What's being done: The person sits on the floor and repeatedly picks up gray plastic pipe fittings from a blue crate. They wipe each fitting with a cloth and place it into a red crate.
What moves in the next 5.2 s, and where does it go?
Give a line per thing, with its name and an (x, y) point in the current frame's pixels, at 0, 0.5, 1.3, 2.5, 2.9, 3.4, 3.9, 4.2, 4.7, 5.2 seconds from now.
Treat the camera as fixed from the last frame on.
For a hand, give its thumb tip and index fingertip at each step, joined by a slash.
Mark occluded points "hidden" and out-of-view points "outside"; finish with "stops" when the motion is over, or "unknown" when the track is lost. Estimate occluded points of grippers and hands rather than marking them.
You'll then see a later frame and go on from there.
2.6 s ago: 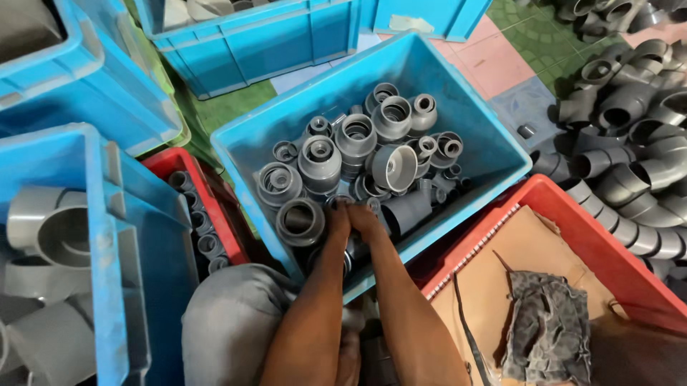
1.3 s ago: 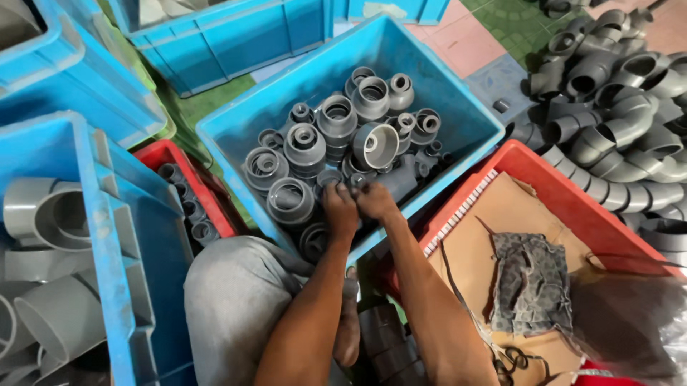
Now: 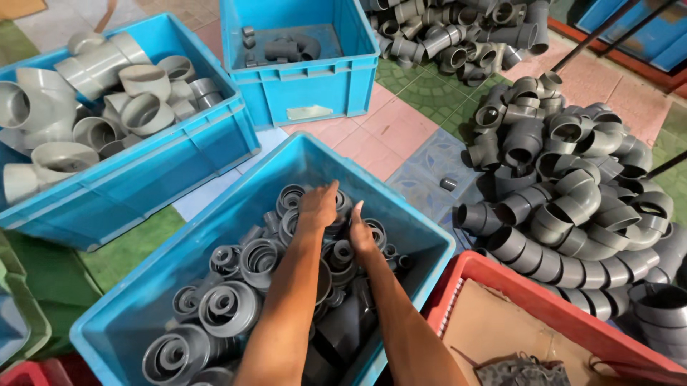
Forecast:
gray plastic reducer fitting: (339, 206) (344, 212) (353, 299) outside (376, 372) (342, 365) (344, 366) (340, 361) (368, 374) outside
small gray pipe fitting: hidden (324, 190) (334, 269) (438, 370) (342, 353) (302, 320) hidden hidden hidden hidden
left hand: (331, 209)/(335, 182) (342, 213)/(334, 192) (362, 278)/(342, 257) outside/(431, 342) (372, 361)/(352, 347) (323, 328)/(314, 323) (316, 351)/(308, 337) (293, 324)/(290, 326) outside/(345, 353) outside
right hand: (357, 199)/(348, 223) (396, 197)/(375, 212) (339, 330)/(363, 273) outside/(451, 375) outside/(387, 323) outside/(358, 332) outside/(360, 331) outside/(362, 330) outside/(381, 327) outside

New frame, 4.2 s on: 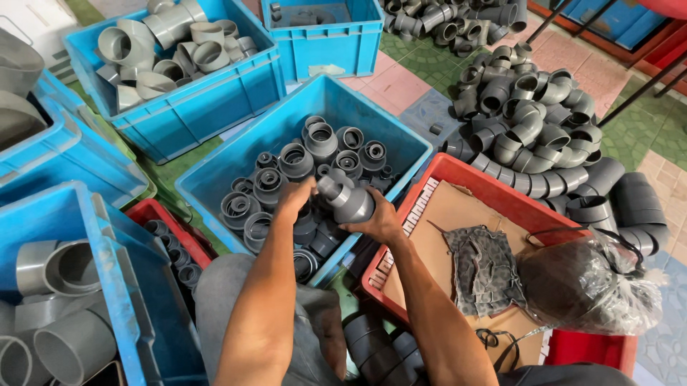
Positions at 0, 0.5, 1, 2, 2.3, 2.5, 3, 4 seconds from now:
gray plastic reducer fitting: (349, 202) (367, 202) (442, 254) (439, 266) (438, 270) (440, 268) (436, 272) (434, 266)
gray patterned cloth: (484, 269) (484, 269) (478, 263) (459, 272) (459, 270) (458, 267) (456, 264) (452, 288)
left hand: (317, 188)/(314, 196) (380, 192)/(353, 190) (454, 255)/(441, 236) (430, 276)/(443, 249) (428, 275)/(445, 249) (436, 280)/(433, 245) (425, 276)/(446, 255) (441, 279)/(433, 253)
right hand: (343, 229)/(363, 190) (352, 223)/(376, 193) (455, 287)/(483, 262) (460, 263)/(459, 267) (460, 260)/(461, 261) (461, 258)/(457, 259) (466, 256)/(451, 270) (458, 288)/(455, 287)

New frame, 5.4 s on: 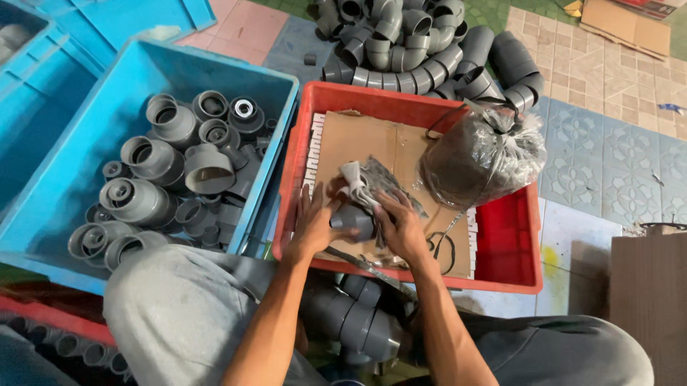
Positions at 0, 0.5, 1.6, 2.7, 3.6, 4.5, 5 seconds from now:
gray plastic reducer fitting: (352, 222) (353, 224) (355, 221) (356, 217) (352, 212) (344, 210) (346, 212)
left hand: (359, 233)/(344, 198) (354, 247)/(337, 202) (364, 219)/(340, 217) (366, 217)/(337, 216) (368, 215)/(335, 226) (346, 209)/(314, 212) (337, 213)/(319, 225)
right hand: (375, 207)/(373, 194) (367, 213)/(362, 198) (372, 208)/(378, 213) (383, 200)/(380, 219) (377, 207)/(377, 227) (358, 210)/(362, 209) (366, 208)/(373, 212)

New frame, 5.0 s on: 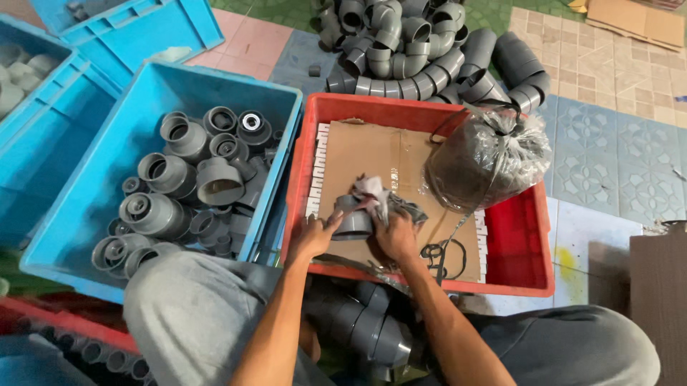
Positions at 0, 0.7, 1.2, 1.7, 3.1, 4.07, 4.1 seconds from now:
gray plastic reducer fitting: (352, 218) (353, 218) (351, 212) (341, 217) (346, 208) stops
gray patterned cloth: (384, 204) (386, 205) (379, 200) (371, 206) (379, 193) (372, 191) (370, 189)
left hand: (343, 218)/(327, 231) (342, 227)/(322, 216) (365, 207)/(332, 218) (360, 221)/(323, 229) (358, 211)/(322, 221) (358, 208)/(329, 224) (358, 208)/(330, 223)
right hand: (371, 213)/(379, 216) (369, 210)/(381, 221) (367, 209)/(371, 220) (357, 206)/(361, 217) (368, 206)/(377, 221) (357, 200)/(360, 202) (353, 196)/(357, 200)

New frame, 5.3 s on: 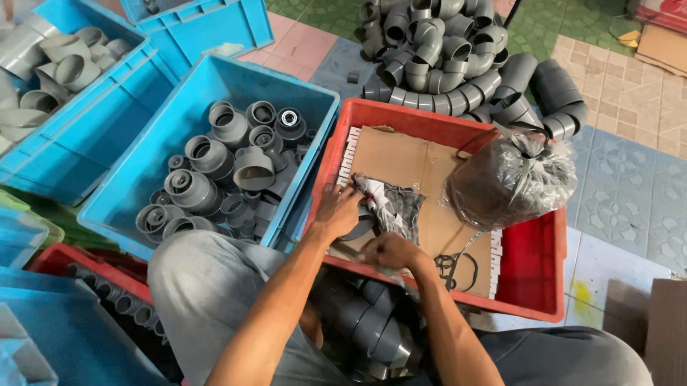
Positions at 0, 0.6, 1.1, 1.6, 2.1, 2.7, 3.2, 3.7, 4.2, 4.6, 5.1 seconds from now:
gray plastic reducer fitting: (360, 222) (342, 226) (363, 182) (361, 214) (367, 215) (367, 215) (375, 218) stops
long thin metal blade: (386, 272) (436, 259) (448, 268) (416, 237) (413, 275) (413, 270) (416, 266) (416, 267) (418, 266) (413, 269) (412, 273)
left hand: (356, 207)/(361, 197) (316, 243)/(353, 212) (370, 212)/(358, 155) (355, 241)/(362, 191) (352, 237)/(368, 189) (352, 235)/(363, 190) (360, 242)/(372, 195) (361, 242)/(370, 197) (362, 245)/(370, 195) (352, 231)/(369, 195) (348, 226)/(370, 196)
right hand: (365, 260)/(362, 259) (416, 224)/(412, 222) (428, 220)/(422, 219) (401, 223)/(404, 217) (406, 271)/(407, 262) (400, 251)/(401, 235) (394, 243)/(393, 237) (398, 244)/(396, 243) (405, 245)/(397, 244) (405, 262)/(400, 253) (406, 253)/(405, 242)

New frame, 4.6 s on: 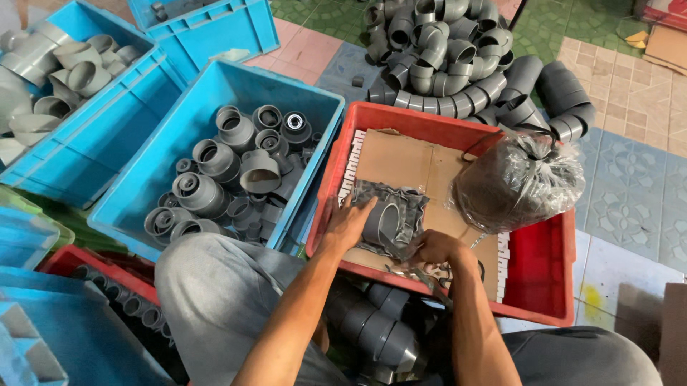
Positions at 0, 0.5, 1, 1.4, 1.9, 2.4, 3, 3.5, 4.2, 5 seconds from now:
left hand: (357, 234)/(374, 198) (353, 229)/(375, 199) (354, 228)/(374, 198) (353, 230)/(373, 200) (353, 230)/(373, 202) (353, 229)/(366, 206) (351, 234)/(363, 207) (352, 233)/(370, 208) (349, 224)/(363, 208) (350, 226)/(360, 218)
right hand: (410, 265)/(406, 256) (412, 256)/(411, 245) (412, 260)/(408, 252) (403, 255)/(404, 243) (405, 245)/(408, 238) (399, 247)/(405, 242) (398, 257)/(399, 246) (409, 260)/(408, 249) (376, 249)/(385, 205) (379, 254)/(394, 204)

